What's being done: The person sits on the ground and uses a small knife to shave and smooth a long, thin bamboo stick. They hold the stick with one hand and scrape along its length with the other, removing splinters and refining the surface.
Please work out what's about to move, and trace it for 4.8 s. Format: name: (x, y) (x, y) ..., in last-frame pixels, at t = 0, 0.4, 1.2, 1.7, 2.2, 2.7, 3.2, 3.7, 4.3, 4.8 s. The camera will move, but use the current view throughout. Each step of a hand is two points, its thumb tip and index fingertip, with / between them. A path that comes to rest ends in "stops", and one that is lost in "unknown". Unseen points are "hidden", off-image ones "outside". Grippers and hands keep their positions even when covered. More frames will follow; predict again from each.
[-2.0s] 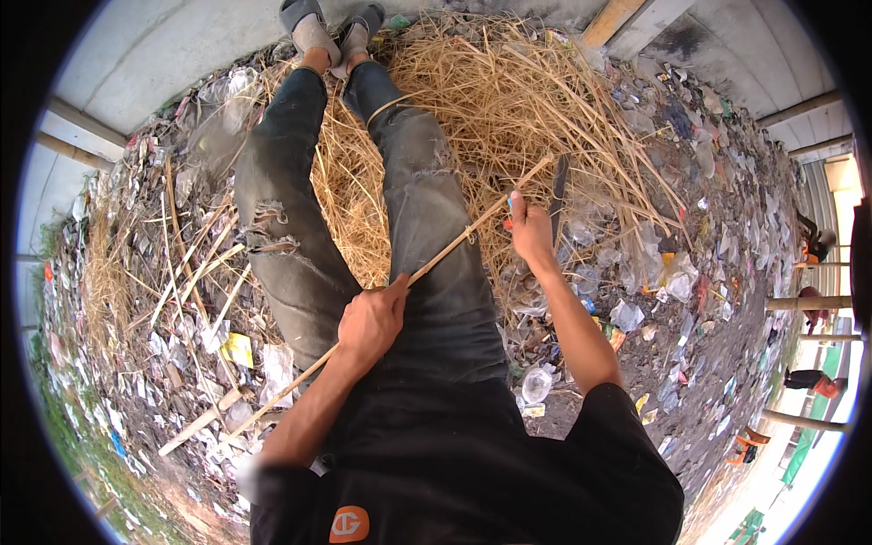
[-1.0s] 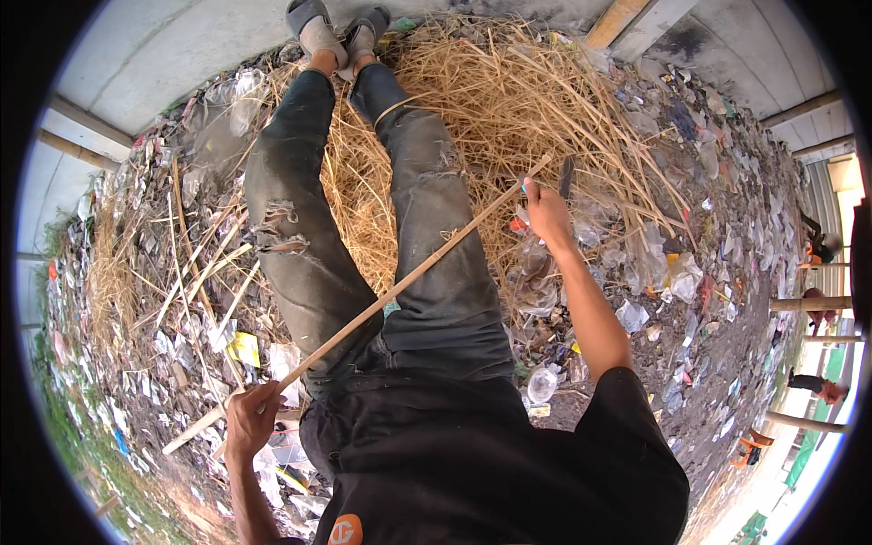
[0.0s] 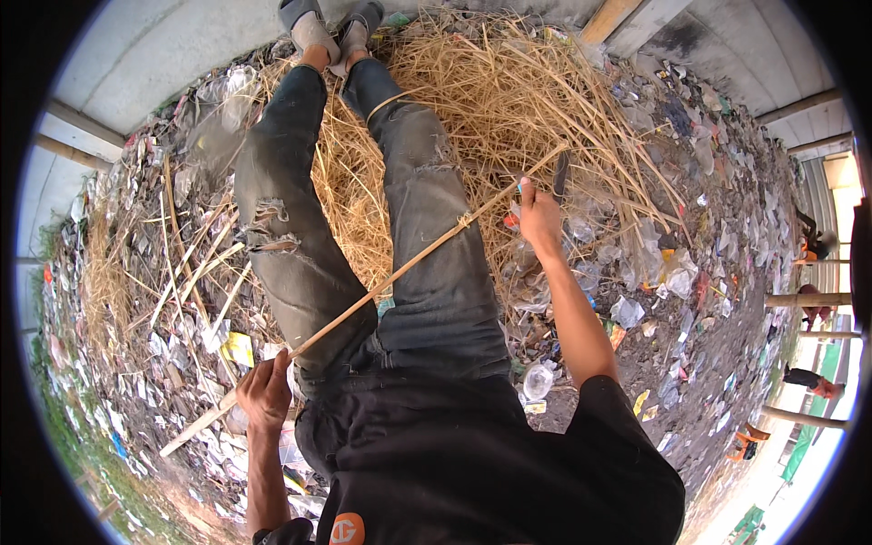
small blue utility knife: (522, 191) (499, 204) (473, 228) (487, 242) (487, 236) (478, 227) (600, 192) (522, 210) (539, 193) (594, 174)
left hand: (283, 360)/(283, 350) (281, 358)/(287, 346) (280, 358)/(288, 343) (289, 357)/(297, 341) (298, 342)/(307, 325) (293, 352)/(304, 329) (296, 343)/(306, 325) (305, 334)/(306, 319) stops
right hand: (515, 183)/(515, 212) (500, 195)/(502, 221) (477, 220)/(480, 245) (483, 214)/(487, 246) (485, 213)/(487, 248) (446, 232)/(475, 244) (557, 180)/(559, 196) (494, 205)/(498, 211) (498, 187)/(505, 194) (574, 147)/(563, 155)

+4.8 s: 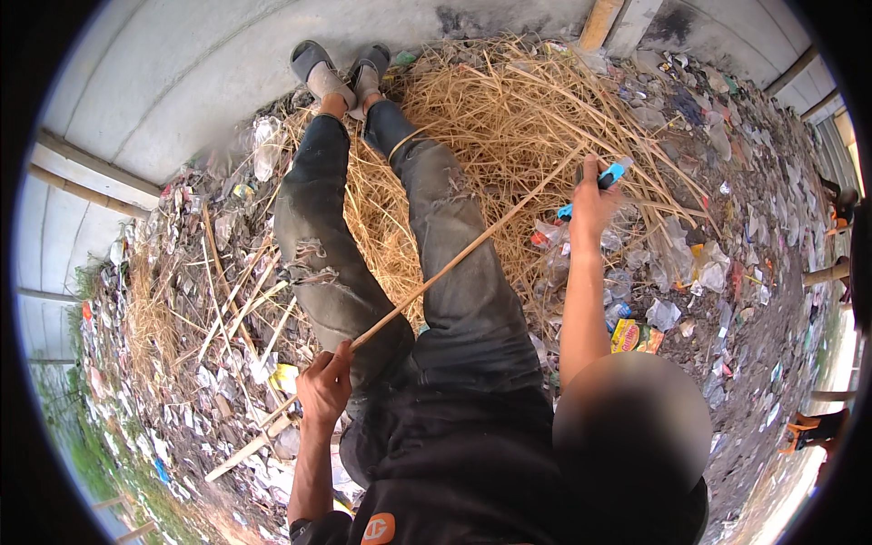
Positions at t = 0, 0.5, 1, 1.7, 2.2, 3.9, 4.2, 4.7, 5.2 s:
long thin bamboo stick: (431, 282) (425, 291) (429, 294) (436, 286) (440, 288) (440, 292) (441, 291) (472, 242) (443, 122)
small blue utility knife: (604, 181) (499, 232) (477, 253) (522, 236) (542, 208) (493, 257) (505, 241) (520, 241) (516, 157)
left hand: (345, 359)/(347, 344) (352, 361)/(353, 347) (407, 322)/(406, 307) (400, 331)/(401, 316) (391, 346)/(394, 328) (429, 315)/(431, 303) (438, 305)/(438, 294) (443, 287)/(445, 277) (431, 247)/(454, 244)
right hand: (580, 159)/(572, 169) (498, 229)/(509, 253) (475, 248)/(491, 271) (516, 235)/(522, 224) (531, 206)/(535, 199) (488, 251)/(491, 238) (493, 244)/(495, 233) (508, 226)/(504, 214) (474, 158)/(478, 135)

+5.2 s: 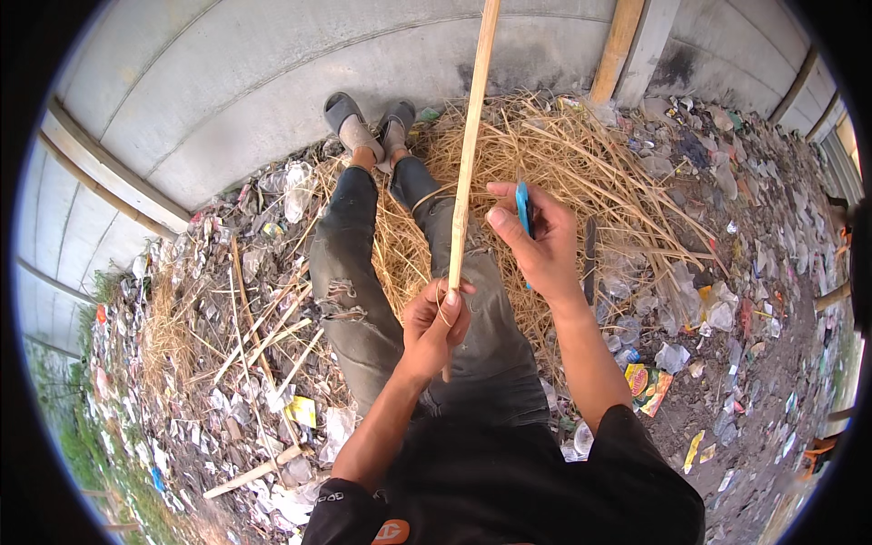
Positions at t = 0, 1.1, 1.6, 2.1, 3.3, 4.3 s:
long thin bamboo stick: (465, 184) (466, 173) (457, 260) (470, 311) (480, 312) (494, 300)
small blue utility knife: (525, 215) (474, 209) (544, 242) (540, 274) (545, 271) (517, 306)
left hand: (451, 292)/(472, 289) (429, 292)/(441, 266) (398, 361)/(400, 347) (421, 374)/(419, 362) (437, 364)/(437, 362) (461, 342)/(464, 342)
right hand: (489, 216)/(493, 196) (432, 226)/(450, 212) (527, 246)/(531, 238) (531, 272)/(538, 256) (532, 272)/(538, 261) (506, 307)/(509, 294)

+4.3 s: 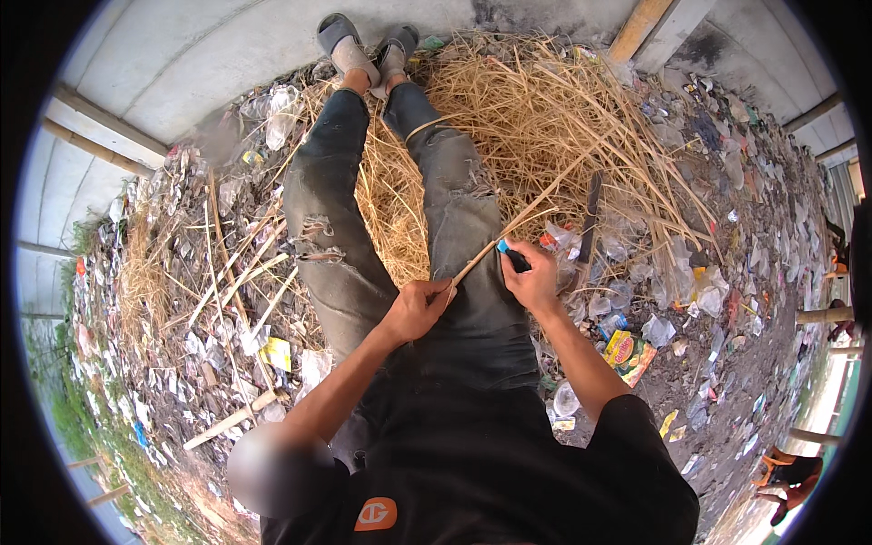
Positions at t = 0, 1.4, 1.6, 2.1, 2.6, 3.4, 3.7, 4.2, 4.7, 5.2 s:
long thin bamboo stick: (490, 247) (524, 191) (527, 186) (535, 184) (543, 178) (543, 173) (537, 155) (469, 58) (330, 83) (282, 99)
small blue utility knife: (514, 256) (502, 247) (512, 251) (507, 262) (508, 269) (518, 281) (552, 239) (504, 175) (481, 221) (446, 226)
left hand: (451, 290)/(453, 289) (466, 266)/(463, 267) (471, 263)/(469, 262) (473, 271)/(473, 268) (476, 274)/(470, 283) (477, 272)/(470, 279) (471, 265)/(461, 241) (462, 210)/(438, 174) (333, 220)/(318, 182) (353, 157)/(330, 168)
right hand: (502, 256)/(506, 242) (492, 254)/(495, 236) (497, 247)/(502, 229) (497, 260)/(499, 240) (496, 265)/(498, 250) (506, 259)/(504, 250) (522, 233)/(526, 208) (452, 169)/(466, 165) (429, 220)/(445, 215) (393, 220)/(407, 226)

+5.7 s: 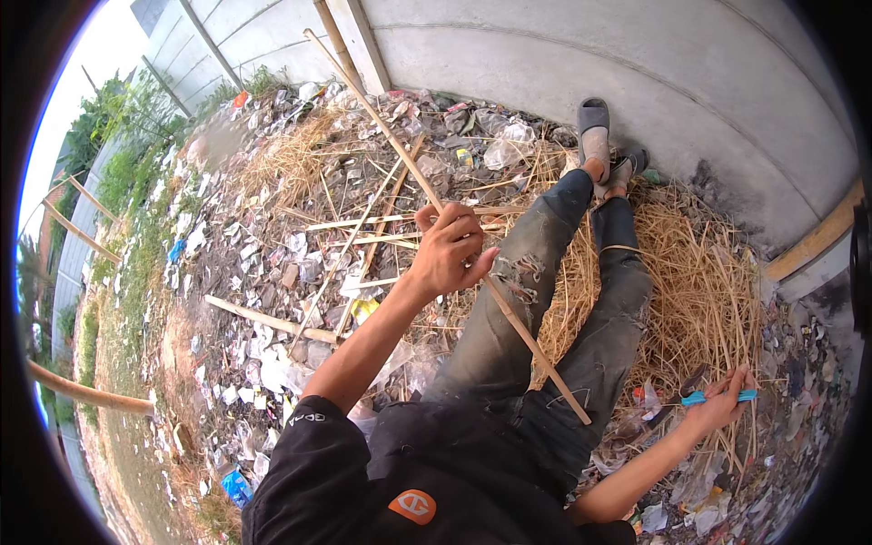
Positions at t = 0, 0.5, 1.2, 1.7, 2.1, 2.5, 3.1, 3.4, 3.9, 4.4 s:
long thin bamboo stick: (461, 238) (487, 226) (671, 197) (664, 197) (643, 192) (537, 244) (553, 357) (570, 351) (582, 352) (579, 315)
small blue utility knife: (715, 398) (612, 375) (689, 375) (687, 381) (674, 372) (644, 359) (615, 361) (611, 353) (621, 347) (664, 326)
left hand: (501, 255)/(481, 255) (434, 223)/(417, 177) (210, 244)/(211, 248) (204, 245)/(203, 252) (259, 208)/(245, 193) (544, 302)/(572, 270) (221, 224)/(213, 224) (212, 208)/(206, 214) (559, 369)/(577, 345) (574, 328)/(583, 320)
right hand: (734, 362)/(731, 362) (590, 371)/(610, 385) (676, 360)/(676, 372) (675, 367)/(676, 377) (666, 364)/(669, 381) (639, 352)/(644, 336) (619, 358)/(615, 346) (617, 350)/(613, 338) (625, 352)/(622, 340) (649, 331)/(662, 321)

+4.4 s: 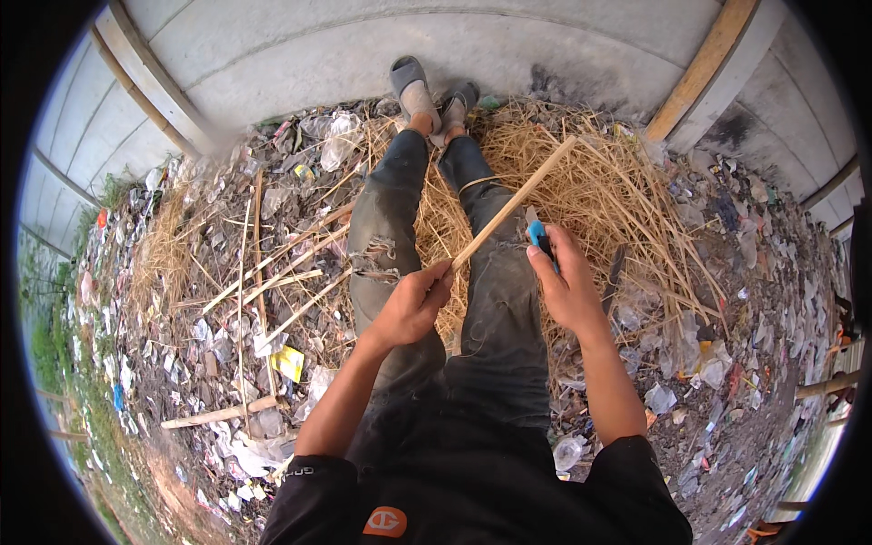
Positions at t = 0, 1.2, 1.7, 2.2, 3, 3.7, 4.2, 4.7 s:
long thin bamboo stick: (450, 270) (445, 317) (437, 279) (446, 301) (439, 280) (414, 280) (416, 287) (408, 291)
small blue utility knife: (540, 238) (610, 196) (494, 260) (521, 220) (456, 286) (495, 236) (471, 231) (575, 197)
left hand: (449, 285)/(457, 272) (440, 324)/(449, 326) (428, 280)/(446, 286) (440, 307)/(445, 312) (431, 287)/(432, 299) (404, 286)/(421, 290) (407, 308)/(413, 310) (398, 296)/(413, 302)
right hand: (524, 252)/(535, 235) (601, 186)/(604, 219) (484, 263)/(503, 275) (521, 217)/(532, 246) (445, 295)/(474, 296) (486, 238)/(513, 259) (473, 232)/(496, 249) (568, 200)/(580, 231)

